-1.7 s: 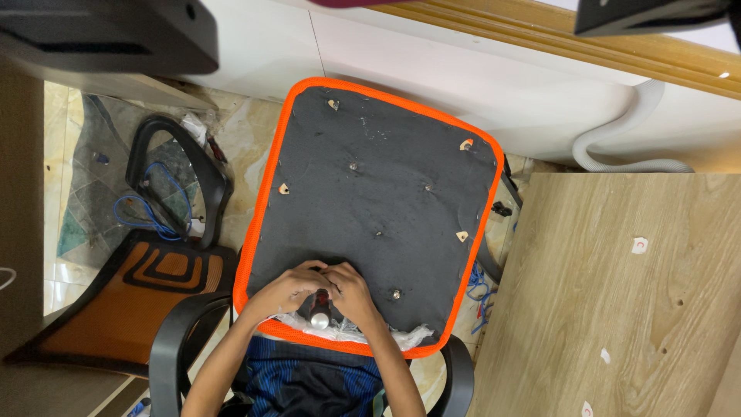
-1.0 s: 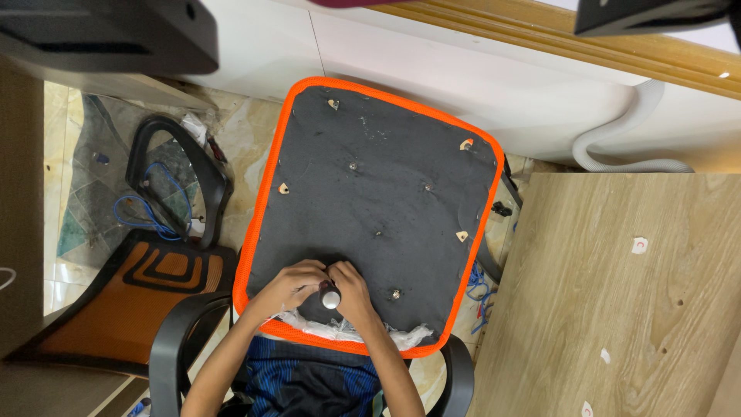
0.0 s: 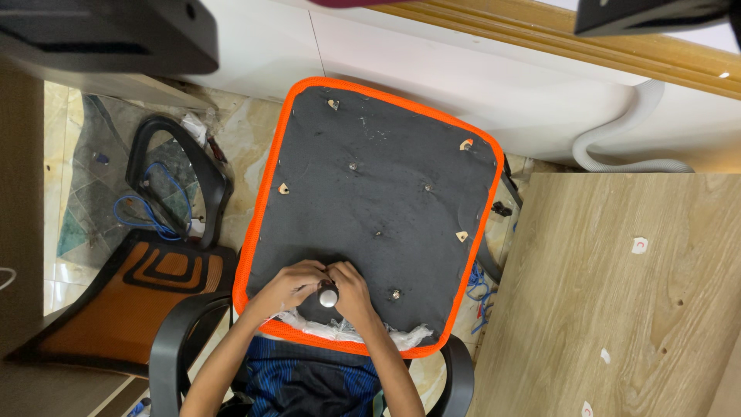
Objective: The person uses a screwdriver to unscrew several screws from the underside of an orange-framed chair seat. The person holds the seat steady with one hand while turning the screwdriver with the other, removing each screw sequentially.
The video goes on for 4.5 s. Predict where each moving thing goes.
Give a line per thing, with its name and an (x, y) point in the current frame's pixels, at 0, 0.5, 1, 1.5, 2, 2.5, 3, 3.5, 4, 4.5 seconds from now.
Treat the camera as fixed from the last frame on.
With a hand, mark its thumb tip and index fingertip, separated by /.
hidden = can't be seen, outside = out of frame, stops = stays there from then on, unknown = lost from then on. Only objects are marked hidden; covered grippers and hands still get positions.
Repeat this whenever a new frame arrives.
red and black screwdriver: (326, 288) (325, 292) (315, 293) (323, 297) (324, 299) (317, 302) (318, 300) (328, 298) (325, 298) (320, 299)
left hand: (321, 287)/(327, 281) (323, 294)/(328, 285) (306, 286)/(323, 282) (312, 285)/(321, 282) stops
right hand: (326, 281)/(327, 275) (324, 282)/(326, 274) (327, 308)/(315, 279) (308, 299)/(325, 285) stops

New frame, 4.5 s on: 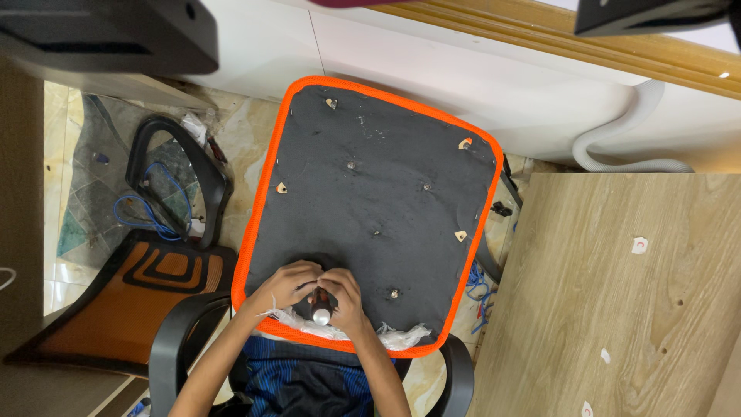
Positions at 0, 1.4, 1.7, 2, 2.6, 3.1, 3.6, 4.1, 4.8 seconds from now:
right hand: (307, 296)/(318, 280) (321, 294)/(316, 280) (318, 285)/(320, 274) (320, 288)/(319, 280) (317, 287)/(315, 277) (317, 291)/(317, 283) (318, 292)/(311, 279) (311, 298)/(315, 281) (305, 295)/(322, 284)

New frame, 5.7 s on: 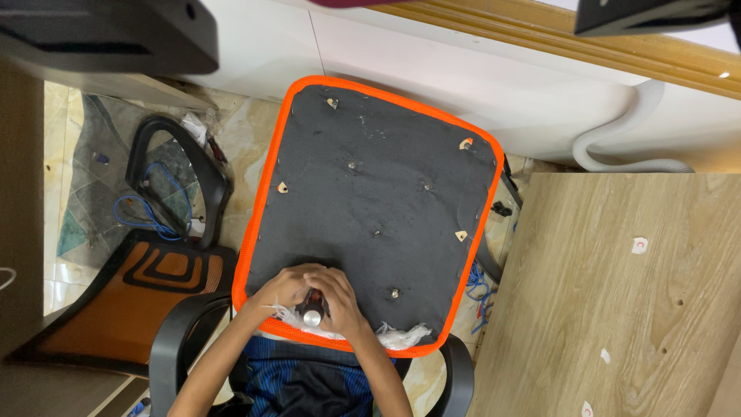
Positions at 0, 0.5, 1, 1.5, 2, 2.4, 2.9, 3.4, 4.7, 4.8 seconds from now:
red and black screwdriver: (315, 300) (314, 298) (311, 295) (318, 296) (314, 299) (353, 247) (343, 212) (349, 217) (367, 134) (369, 133)
orange-framed chair seat: (368, 215) (368, 215) (368, 215) (368, 215) (368, 215) (368, 215) (368, 215) (361, 202) (356, 209) (356, 209)
left hand: (311, 284)/(319, 280) (315, 287)/(323, 277) (316, 291)/(321, 281) (316, 284)/(327, 279) (317, 292)/(326, 282) (322, 284)/(325, 267) (312, 243)/(317, 235) (287, 176)/(253, 159) (321, 156)/(325, 147) (318, 157)/(322, 145)
right hand: (309, 304)/(311, 284) (323, 290)/(313, 282) (315, 285)/(314, 277) (321, 289)/(316, 278) (310, 293)/(312, 284) (343, 254)/(339, 247) (335, 218)/(335, 210) (339, 228)/(342, 218) (355, 138)/(359, 121) (357, 136)/(361, 120)

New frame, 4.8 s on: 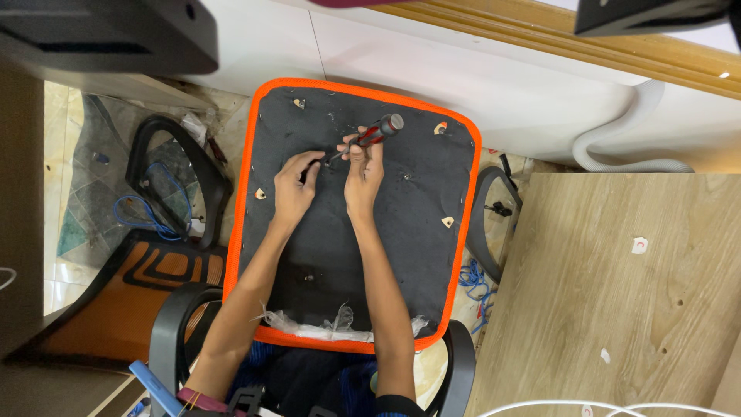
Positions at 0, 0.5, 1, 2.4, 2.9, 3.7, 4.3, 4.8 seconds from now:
red and black screwdriver: (366, 139) (363, 143) (339, 148) (336, 145) (327, 169) (317, 153) (328, 141) (333, 143)
left hand: (315, 163)/(320, 151) (310, 162)/(312, 151) (332, 168)/(333, 155) (326, 168)/(329, 165) (325, 168)/(322, 171) (328, 165)/(324, 168) (332, 160)/(325, 162) (331, 161)/(331, 161)
right hand: (355, 143)/(359, 126) (351, 146)/(353, 130) (334, 151)/(331, 139) (320, 144)/(331, 141) (301, 157)/(318, 166) (318, 156)/(322, 140) (322, 152)/(332, 136) (324, 151)/(336, 133)

